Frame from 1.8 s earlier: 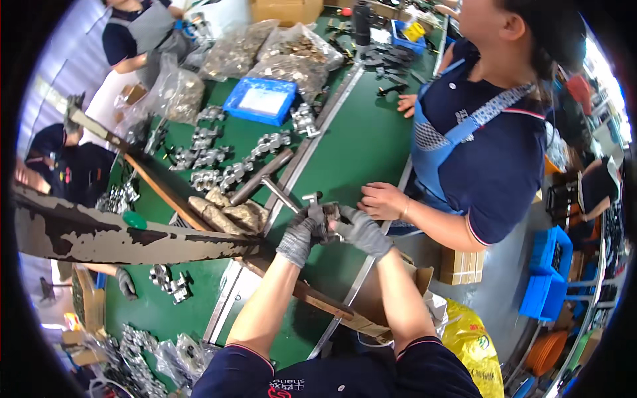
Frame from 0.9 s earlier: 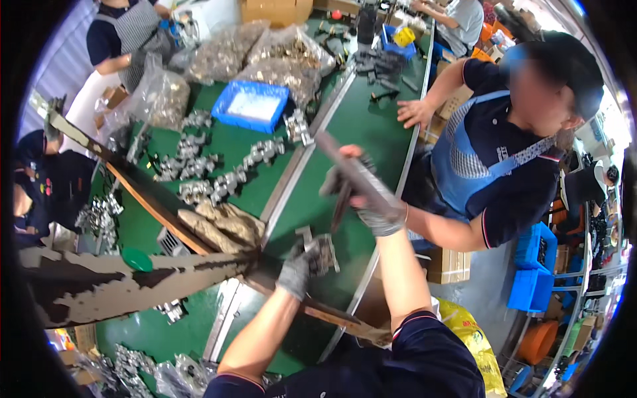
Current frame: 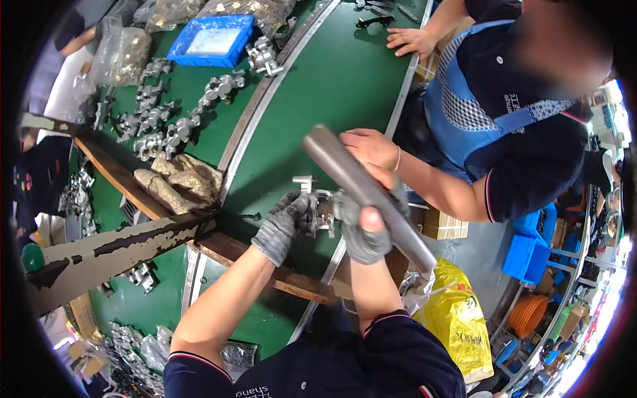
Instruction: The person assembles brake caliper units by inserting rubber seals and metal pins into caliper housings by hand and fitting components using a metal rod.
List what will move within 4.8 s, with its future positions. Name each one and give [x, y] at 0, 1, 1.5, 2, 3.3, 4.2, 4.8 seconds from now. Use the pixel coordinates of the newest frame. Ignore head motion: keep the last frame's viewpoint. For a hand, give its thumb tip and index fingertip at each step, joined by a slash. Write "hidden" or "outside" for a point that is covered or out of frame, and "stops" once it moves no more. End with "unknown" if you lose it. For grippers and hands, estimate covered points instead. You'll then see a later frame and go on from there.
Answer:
silver brake caliper housing: [318, 207] [442, 265] [449, 278] [355, 242] [350, 231] [348, 238] [374, 348]
T-shaped metal rod tool: [368, 199] [455, 262] [375, 254] [396, 239] [362, 237] [371, 235] [467, 318]
left hand: [304, 195]/[313, 193] [324, 212]/[315, 205] [330, 229]/[332, 224] [355, 240]/[361, 239] [375, 242]/[371, 232] [372, 242]/[369, 235] [349, 212]/[345, 219]
right hand: [369, 217]/[370, 167] [437, 254]/[468, 230] [352, 242]/[376, 230] [380, 235]/[391, 207] [378, 260]/[370, 197] [382, 251]/[357, 197] [465, 324]/[459, 285]

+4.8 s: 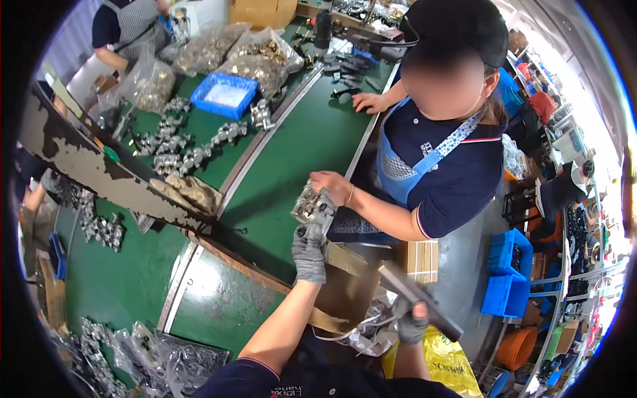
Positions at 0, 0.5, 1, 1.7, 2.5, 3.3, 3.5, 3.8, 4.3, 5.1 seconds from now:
silver brake caliper housing: [314, 206] [311, 169] [345, 130] stops
T-shaped metal rod tool: [418, 300] [374, 313] [368, 305] [269, 186] stops
left hand: [316, 224]/[313, 232] [310, 182]/[308, 188] [314, 149]/[309, 146] [263, 253]/[262, 247] [264, 254]/[266, 248] [236, 291]/[240, 287] [239, 293]/[244, 287] [245, 259]/[250, 249] [239, 264]/[247, 254] [228, 288]/[237, 285]
right hand: [419, 311]/[411, 284] [360, 312]/[358, 299] [350, 301]/[352, 289] [266, 194]/[261, 175] [294, 254]/[291, 243] [295, 249]/[292, 242] [298, 251]/[294, 242] [374, 157]/[374, 153] [265, 262]/[270, 257] [268, 263]/[271, 257]

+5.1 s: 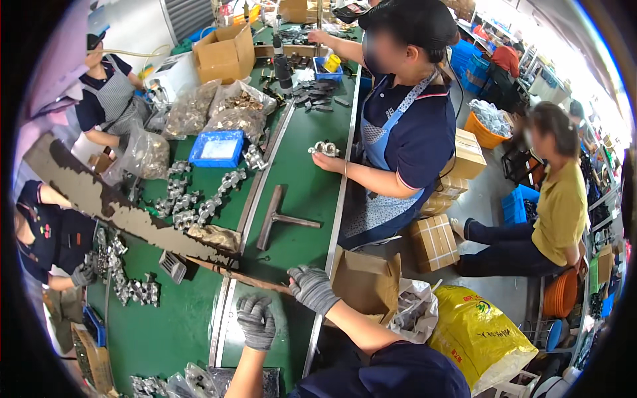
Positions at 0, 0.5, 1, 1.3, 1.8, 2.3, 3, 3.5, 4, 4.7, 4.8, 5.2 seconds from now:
left hand: [263, 309]/[269, 303] [244, 365]/[245, 359] outside outside outside outside outside outside outside outside outside outside
right hand: [291, 279]/[293, 274] [265, 360]/[261, 351] [250, 366]/[255, 360] [258, 376]/[250, 375] [196, 385]/[194, 380] [202, 374]/[197, 364] [202, 382]/[199, 376] [201, 382]/[197, 376] [200, 384]/[197, 377] [196, 372]/[198, 366] [196, 372]/[195, 369] outside

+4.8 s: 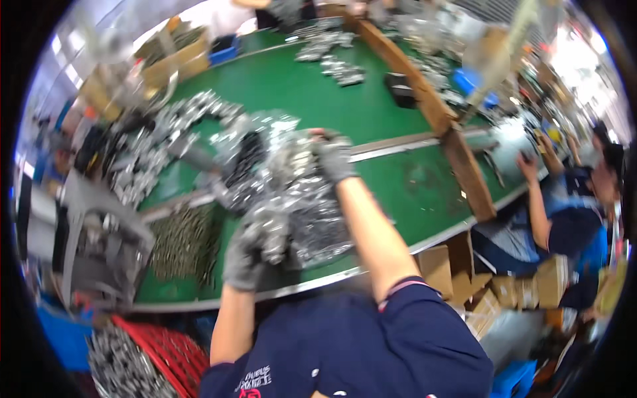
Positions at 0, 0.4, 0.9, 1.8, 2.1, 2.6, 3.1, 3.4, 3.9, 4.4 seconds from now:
silver brake caliper housing: [272, 234] [277, 228] hidden hidden hidden hidden [223, 233] [231, 240] [226, 230] [230, 247]
left hand: [257, 224]/[271, 207] [278, 238]/[277, 216] [224, 255]/[228, 238] [255, 251]/[254, 236] [260, 248]/[258, 228] [262, 251]/[262, 227] [242, 240]/[225, 220] [247, 250]/[221, 226] [239, 236]/[228, 224] [240, 262]/[229, 247]
right hand: [314, 141]/[314, 140] [320, 234]/[322, 229] [271, 245]/[270, 240] [255, 251]/[256, 240] [270, 248]/[272, 247] [265, 246]/[266, 239] [282, 215]/[278, 215] [270, 229]/[268, 229] [239, 235]/[238, 230] [234, 255]/[237, 250]

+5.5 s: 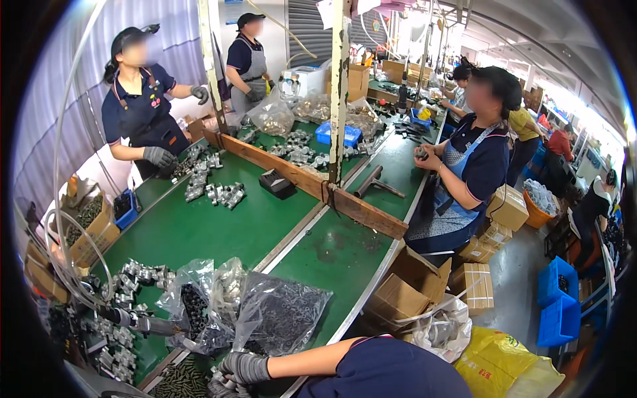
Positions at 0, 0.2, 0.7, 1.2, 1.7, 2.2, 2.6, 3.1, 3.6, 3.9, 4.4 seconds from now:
silver brake caliper housing: [221, 378] [221, 378] [208, 376] [199, 380] [213, 352] [220, 339] [235, 339] [229, 341] [234, 339] [236, 339] hidden
left hand: [235, 378]/[221, 377] [234, 379]/[219, 377] [232, 395]/[215, 380] [214, 379]/[206, 367] [220, 358]/[218, 346] [222, 339]/[221, 326] [235, 336]/[237, 329] [230, 340]/[231, 330] [234, 342]/[239, 335] [239, 338]/[241, 329] [224, 334]/[226, 330]
right hand: [229, 378]/[227, 374] [225, 382]/[223, 377] [224, 385]/[205, 371] [208, 382]/[192, 367] [234, 359]/[226, 341] [241, 336]/[243, 327] [249, 336]/[243, 325] [249, 339]/[242, 334] [250, 336]/[246, 331] [252, 333]/[245, 329] [396, 140]/[392, 141]

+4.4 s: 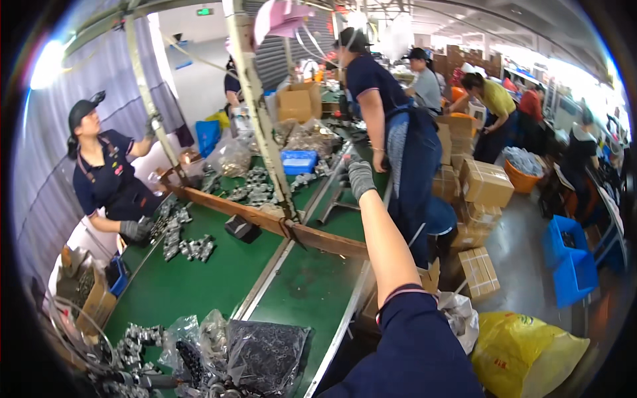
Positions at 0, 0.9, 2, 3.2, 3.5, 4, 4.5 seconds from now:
left hand: [217, 381]/[219, 377] [224, 378]/[227, 373] [240, 384]/[230, 375] [236, 391]/[229, 378] [242, 391]/[227, 376] [217, 383]/[220, 378] [207, 393]/[208, 376]
right hand: [348, 162]/[344, 164] [342, 123]/[348, 106] [242, 379]/[235, 375] [242, 386]/[242, 382] [243, 384]/[245, 380] [242, 383]/[237, 375] outside/[235, 390]

